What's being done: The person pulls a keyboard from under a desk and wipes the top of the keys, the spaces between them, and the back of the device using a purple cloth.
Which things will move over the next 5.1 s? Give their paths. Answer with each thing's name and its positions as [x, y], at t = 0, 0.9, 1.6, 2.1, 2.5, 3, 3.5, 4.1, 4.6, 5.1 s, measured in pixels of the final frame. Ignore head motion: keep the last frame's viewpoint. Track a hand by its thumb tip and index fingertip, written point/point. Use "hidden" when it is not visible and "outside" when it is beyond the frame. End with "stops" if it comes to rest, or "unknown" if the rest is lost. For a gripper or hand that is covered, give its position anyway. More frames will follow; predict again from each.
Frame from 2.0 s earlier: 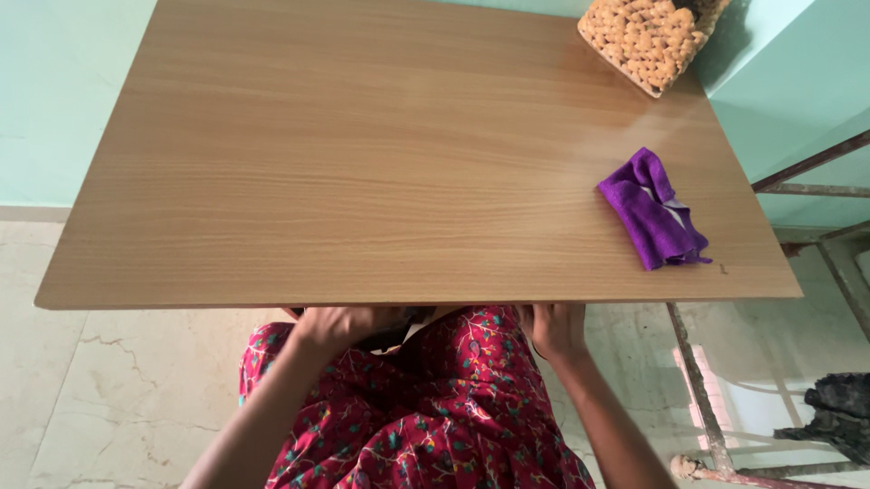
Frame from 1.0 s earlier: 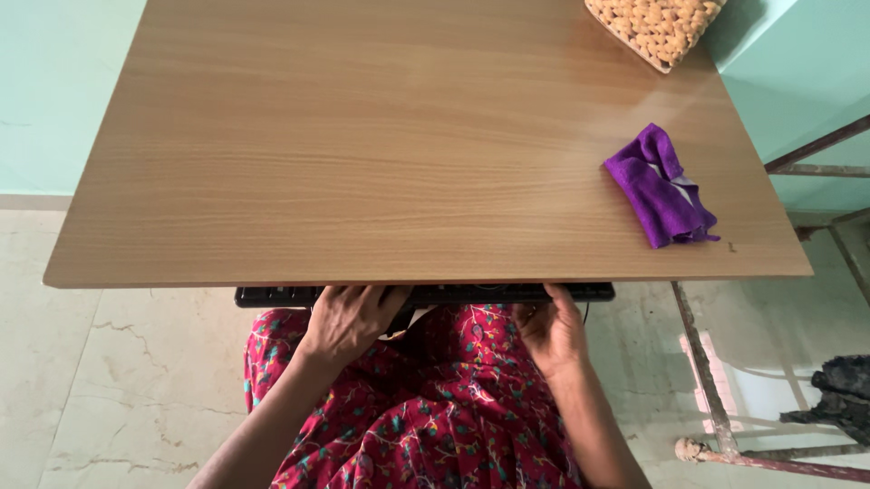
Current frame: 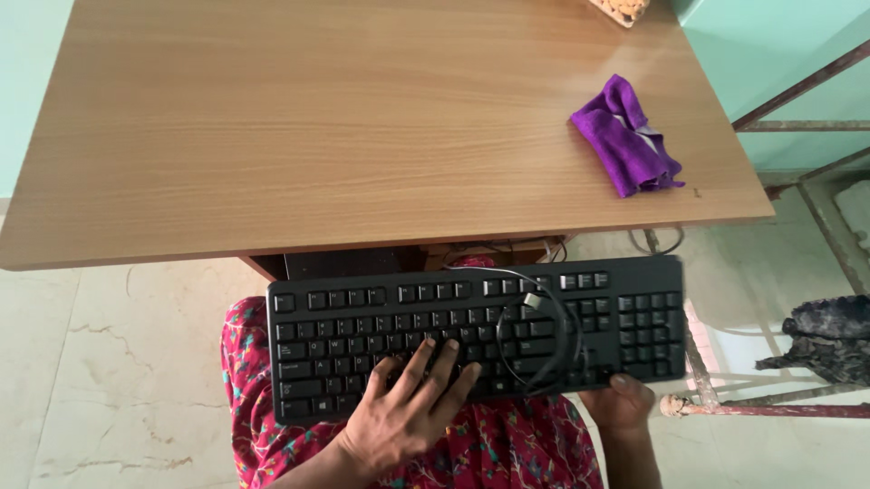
black wired keyboard: [476, 340] [432, 212] [450, 233] [459, 252] stops
black wired mouse: hidden hidden hidden hidden hidden hidden hidden [608, 353] [724, 410] [790, 360]
left hand: [449, 398]/[472, 364] [389, 260]/[426, 225] [426, 311]/[448, 251] [487, 363]/[493, 331] [615, 440]/[646, 410] [613, 384]/[633, 341] [598, 358]/[597, 336] [593, 346]/[583, 333] [728, 440]/[691, 380] [859, 475]/[809, 360]
right hand: [618, 379]/[599, 328] [597, 234]/[588, 233] [648, 358]/[636, 353] [646, 364]/[647, 348] [610, 274]/[624, 270] [585, 257]/[599, 247] [581, 257]/[594, 245] [585, 337]/[608, 326] [712, 456]/[756, 457] [695, 404]/[665, 364]

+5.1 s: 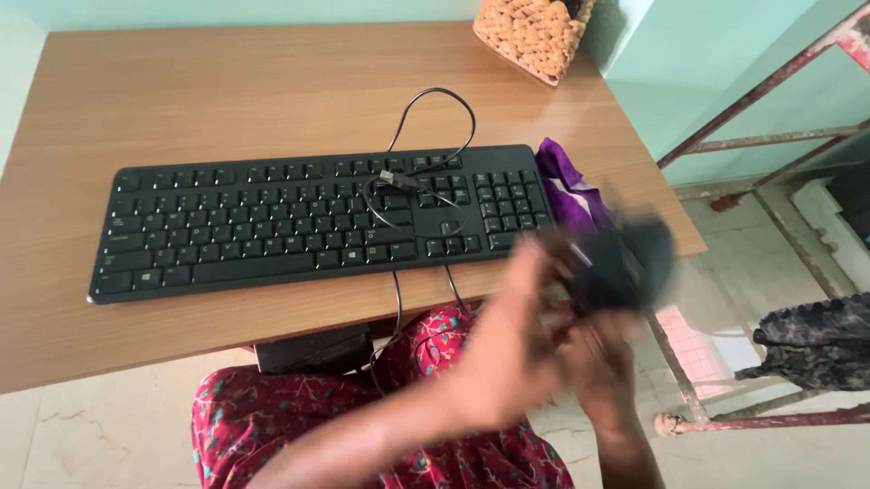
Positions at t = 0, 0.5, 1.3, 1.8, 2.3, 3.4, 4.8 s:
black wired mouse: [618, 265] [582, 75] [561, 58] outside [529, 86] [518, 129] [518, 129]
purple cloth: [571, 190] [571, 190] [571, 190] [571, 190] [571, 190] [576, 180] [484, 218]
left hand: [629, 332]/[588, 244] [601, 85]/[551, 54] [559, 44]/[550, 55] outside [542, 63]/[512, 73] [408, 145]/[377, 123] [235, 82]/[188, 73]
right hand: [585, 339]/[561, 310] [612, 163]/[623, 109] [591, 136]/[589, 116] [824, 242]/[809, 237] [601, 113]/[618, 94] [598, 170]/[596, 146] [516, 187]/[522, 157]

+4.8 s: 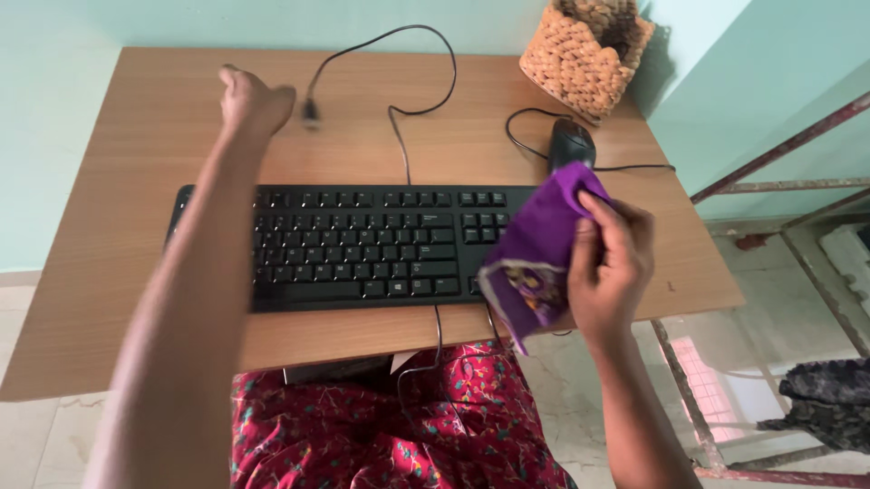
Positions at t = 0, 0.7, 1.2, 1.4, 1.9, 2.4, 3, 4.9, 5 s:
black wired keyboard: [371, 246] [384, 268] [374, 273] [379, 268] [339, 214] [313, 196] [347, 179] [354, 241] [354, 241]
purple cloth: [540, 251] [504, 206] [416, 137] [448, 146] [605, 200] [736, 192] [514, 285] hidden [572, 115]
left hand: [296, 97]/[253, 86] [294, 277]/[258, 206] [418, 353]/[435, 199] [419, 347]/[449, 202] [349, 310]/[312, 121] [361, 262]/[328, 105] [380, 249]/[348, 88] [354, 246]/[340, 136] [285, 201]/[253, 129]
right hand: [572, 222]/[581, 194] [515, 210]/[515, 181] [433, 128]/[372, 109] [438, 128]/[425, 115] [593, 178]/[599, 155] [747, 189]/[734, 137] [507, 324]/[513, 286] unknown

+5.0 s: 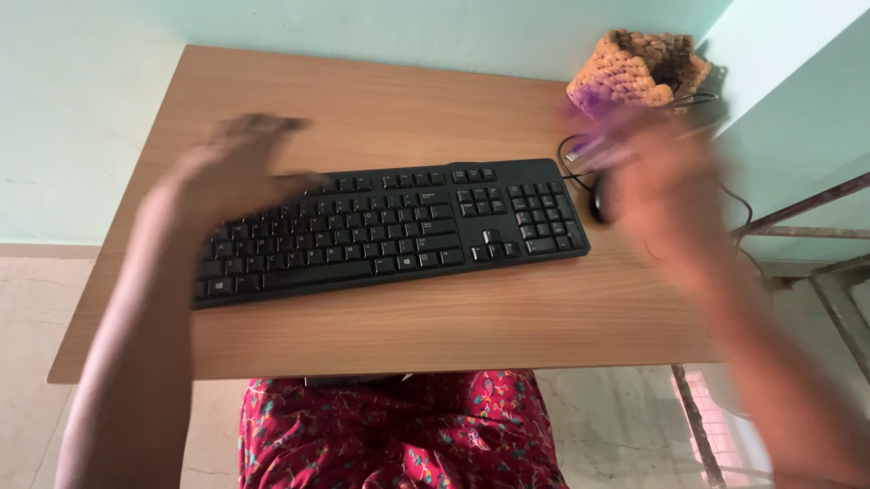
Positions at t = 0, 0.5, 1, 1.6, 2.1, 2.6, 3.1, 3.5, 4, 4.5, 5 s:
black wired keyboard: [383, 230] [389, 214] [386, 211] [376, 207] [379, 213] [381, 213] [383, 214] [372, 212] stops
purple cloth: [598, 115] [449, 172] [292, 175] [185, 265] [259, 173] [494, 171] [508, 173] [406, 181] [196, 185] [335, 204] [348, 201]
left hand: [324, 187]/[298, 120] [235, 129]/[225, 154] [211, 98]/[245, 116] [177, 75]/[240, 115] [208, 91]/[250, 124] [231, 125]/[245, 133] [233, 125]/[246, 130] [224, 118]/[242, 126] [201, 99]/[241, 116] [239, 127]/[247, 131] [224, 116]/[245, 122]
right hand: [638, 151]/[616, 116] [472, 194]/[457, 153] [310, 199]/[298, 168] [220, 268]/[194, 261] [294, 190]/[270, 176] [512, 190]/[499, 161] [520, 198]/[513, 168] [383, 212]/[392, 193] [183, 229]/[160, 196] [362, 230]/[324, 211] [362, 240]/[330, 211]

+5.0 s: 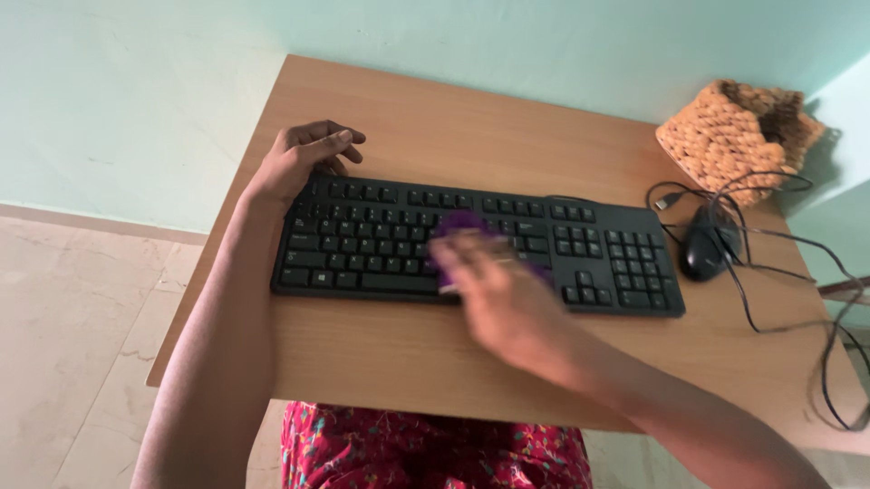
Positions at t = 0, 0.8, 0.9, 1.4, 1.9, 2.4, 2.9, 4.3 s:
black wired keyboard: [478, 246] [474, 244] [473, 244] [504, 243] [487, 239] [488, 241] [484, 240] [478, 248]
purple cloth: [465, 236] [521, 284] [547, 266] [329, 174] [310, 183] [345, 175] [338, 170] [607, 215]
left hand: [347, 135]/[358, 141] [341, 131]/[353, 141] [341, 129]/[352, 149] [297, 80]/[349, 97] [270, 73]/[345, 98] [277, 75]/[346, 95] [288, 78]/[352, 100] [362, 135]/[370, 161]
right hand: [474, 278]/[445, 245] [549, 324]/[509, 304] [570, 293]/[534, 271] [350, 204]/[324, 176] [334, 201]/[297, 199] [348, 203]/[330, 177] [350, 190]/[319, 167] [615, 249]/[608, 230]

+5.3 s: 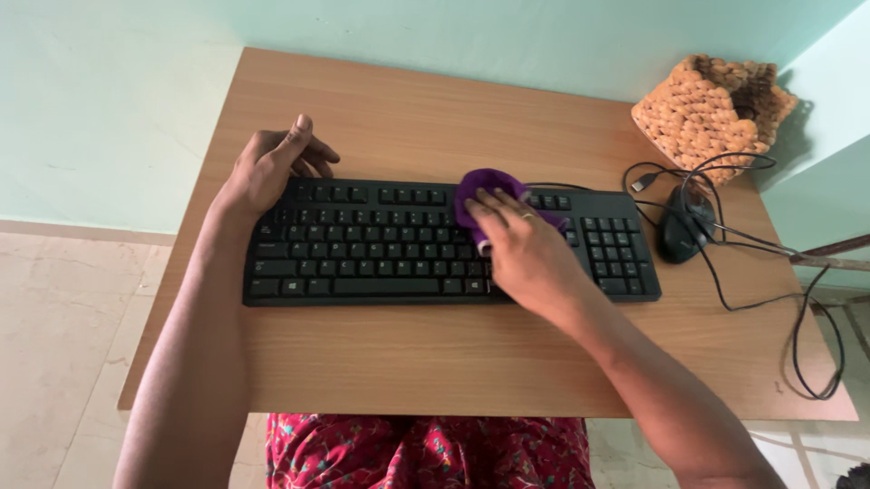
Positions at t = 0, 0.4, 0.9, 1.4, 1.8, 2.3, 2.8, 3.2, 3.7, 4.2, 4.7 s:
purple cloth: [489, 198] [388, 187] [294, 183] [405, 203] [526, 210] [580, 223] [604, 208] [472, 208] [289, 206] [277, 266] [322, 261]
left hand: [304, 113]/[329, 158] [264, 96]/[319, 135] [248, 90]/[313, 114] [275, 101]/[319, 124] [295, 114]/[318, 128] [301, 116]/[320, 130] [305, 122]/[320, 131] [282, 111]/[309, 122] [274, 103]/[321, 121] stops
right hand: [495, 228]/[471, 197] [398, 217]/[375, 192] [301, 225]/[267, 193] [412, 236]/[397, 210] [540, 236]/[521, 210] [594, 236]/[591, 215] [611, 226]/[603, 204] [479, 249]/[457, 216] [306, 247]/[276, 218] [294, 315]/[277, 278] [351, 287]/[315, 270]

